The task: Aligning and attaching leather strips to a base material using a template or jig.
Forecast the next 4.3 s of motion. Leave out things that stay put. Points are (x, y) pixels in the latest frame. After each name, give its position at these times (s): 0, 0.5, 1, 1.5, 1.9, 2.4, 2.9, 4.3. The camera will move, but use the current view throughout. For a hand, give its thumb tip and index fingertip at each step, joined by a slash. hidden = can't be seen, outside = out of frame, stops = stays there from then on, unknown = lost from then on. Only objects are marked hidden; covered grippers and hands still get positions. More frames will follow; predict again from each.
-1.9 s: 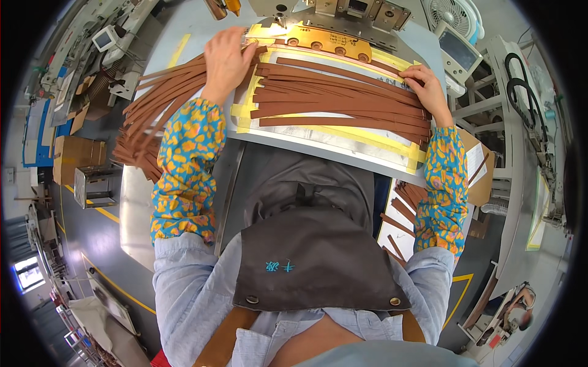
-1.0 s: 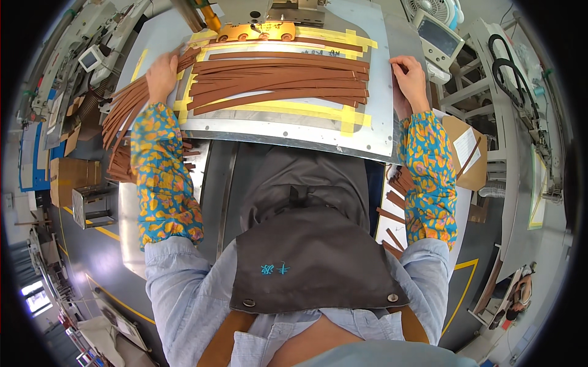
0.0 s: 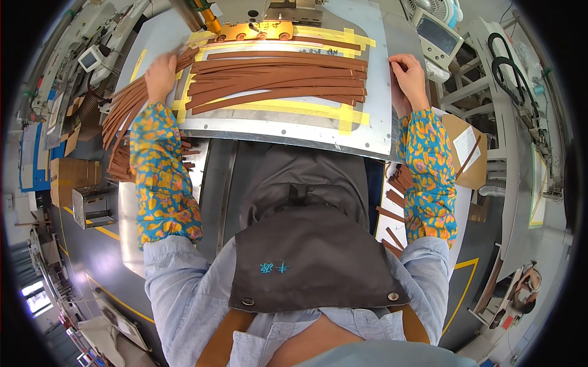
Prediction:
fanned bundle of brown leather strips: (134, 95) (137, 102) (150, 98) stops
left hand: (174, 58)/(168, 53) (183, 59)/(176, 56) (245, 39)/(249, 34) (243, 42)/(243, 41) stops

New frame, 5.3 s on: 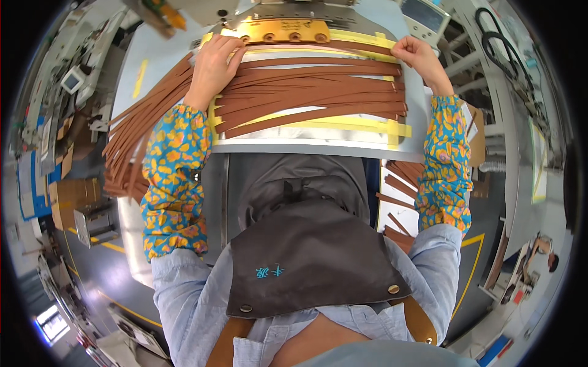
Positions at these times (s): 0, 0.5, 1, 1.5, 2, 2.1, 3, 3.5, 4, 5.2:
brown leather strip: (317, 46) (181, 66) hidden hidden hidden hidden hidden hidden hidden hidden
brown leather strip: (320, 61) (318, 58) (326, 42) (315, 42) (307, 44) (301, 42) (315, 36) stops
stack of brown leather strips: (312, 92) (312, 92) (312, 92) (312, 92) (312, 92) (312, 92) (291, 90) (258, 82) (260, 83) (287, 90)
fanned bundle of brown leather strips: (152, 106) (152, 106) (135, 122) (143, 114) (143, 114) (143, 114) (136, 110) (124, 109) (122, 108) (135, 113)
left hand: (249, 47)/(246, 42) (209, 65)/(211, 61) (166, 80)/(164, 95) (234, 54)/(232, 48) (238, 54)/(239, 43) (236, 55)/(237, 44) (170, 75)/(163, 72) (149, 72)/(148, 71) (147, 73)/(146, 71) (177, 66)/(174, 60)
right hand: (396, 52)/(398, 53) (399, 69)/(400, 63) (418, 60)/(417, 63) (401, 46)/(402, 50) (383, 47)/(382, 43) (374, 49)/(371, 43) (312, 106)/(303, 68) (267, 89)/(263, 61) (269, 89)/(264, 64) (311, 100)/(311, 75)

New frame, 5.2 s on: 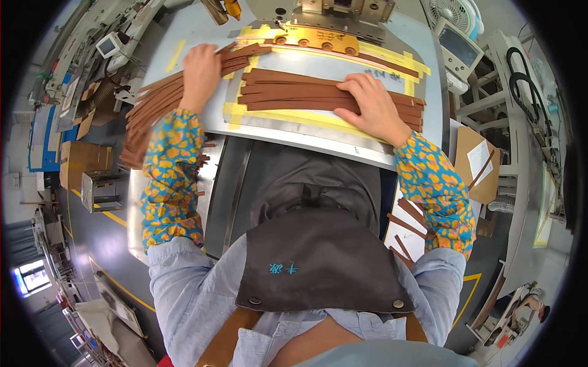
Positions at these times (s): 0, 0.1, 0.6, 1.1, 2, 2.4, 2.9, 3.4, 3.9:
stack of brown leather strips: (331, 95) (340, 99) (343, 98) (337, 86) (347, 79) stops
left hand: (215, 54)/(213, 48) (253, 46)/(258, 37) (280, 42)/(278, 42) (273, 40)/(271, 39) stops
right hand: (340, 110)/(344, 87) (350, 115)/(356, 93) (353, 113)/(362, 93) (347, 100)/(355, 79) (359, 93)/(369, 76) (358, 91)/(368, 74) stops

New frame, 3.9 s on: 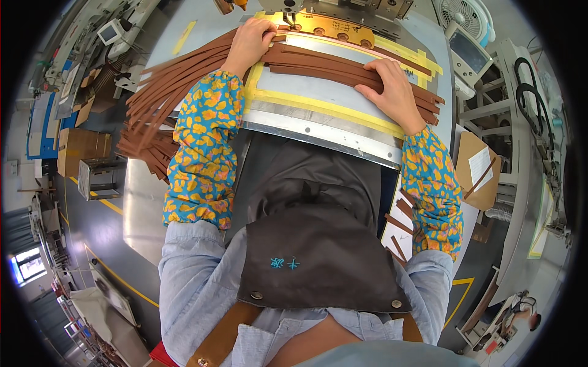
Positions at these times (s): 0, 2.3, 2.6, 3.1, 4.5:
brown leather strip: (358, 47) (199, 34) (185, 50) hidden hidden
brown leather strip: hidden (366, 79) (376, 72) (369, 59) (356, 56)
stack of brown leather strips: (351, 72) (353, 86) stops
left hand: (275, 33)/(273, 31) (222, 44)/(230, 43) (209, 43)/(213, 57) (277, 42)/(277, 40) (271, 43)/(271, 36)
right hand: (361, 86)/(370, 68) (442, 109)/(439, 101) (450, 105)/(446, 101) (448, 89)/(443, 88) (419, 79)/(414, 71)

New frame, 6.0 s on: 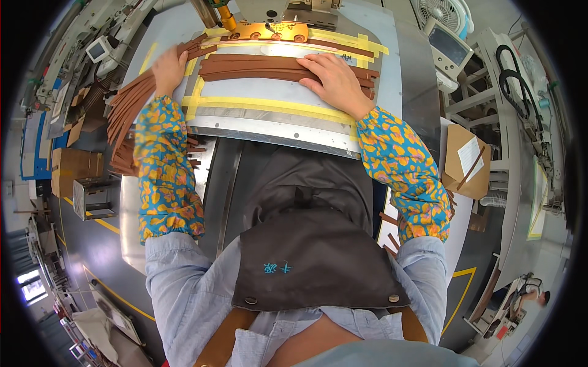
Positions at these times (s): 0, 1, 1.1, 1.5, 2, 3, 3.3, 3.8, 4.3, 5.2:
stack of brown leather strips: (287, 68) (294, 70) (300, 71) (309, 78) (309, 68) (310, 67) stops
left hand: (185, 53)/(176, 45) (193, 53)/(181, 45) (198, 54)/(186, 48) (245, 38)/(251, 31) (241, 39)/(239, 38) stops
right hand: (304, 80)/(302, 60) (310, 82)/(309, 63) (318, 84)/(316, 65) (332, 90)/(328, 70) (330, 80)/(329, 62) (331, 80)/(331, 61) stops

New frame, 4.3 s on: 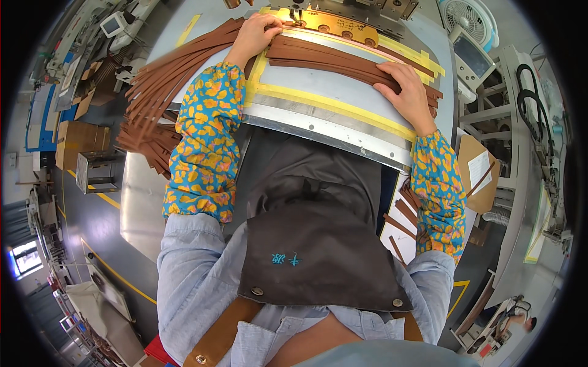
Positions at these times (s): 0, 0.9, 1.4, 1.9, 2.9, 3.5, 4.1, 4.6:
brown leather strip: (363, 46) (363, 46) (371, 55) (252, 31) hidden hidden hidden hidden
brown leather strip: hidden hidden hidden (387, 67) (380, 63) (370, 53) (353, 48) (350, 51)
stack of brown leather strips: (353, 66) (353, 65) (358, 80) stops
fanned bundle of brown leather strips: (175, 67) (175, 67) (176, 70) (198, 56) (167, 72) (174, 69) stops
left hand: (280, 28)/(281, 25) (281, 29)/(280, 27) (226, 33)/(212, 36) (280, 36)/(277, 27) (212, 39)/(202, 44) (285, 39)/(286, 32) (283, 38)/(287, 30) (260, 28)/(256, 21)

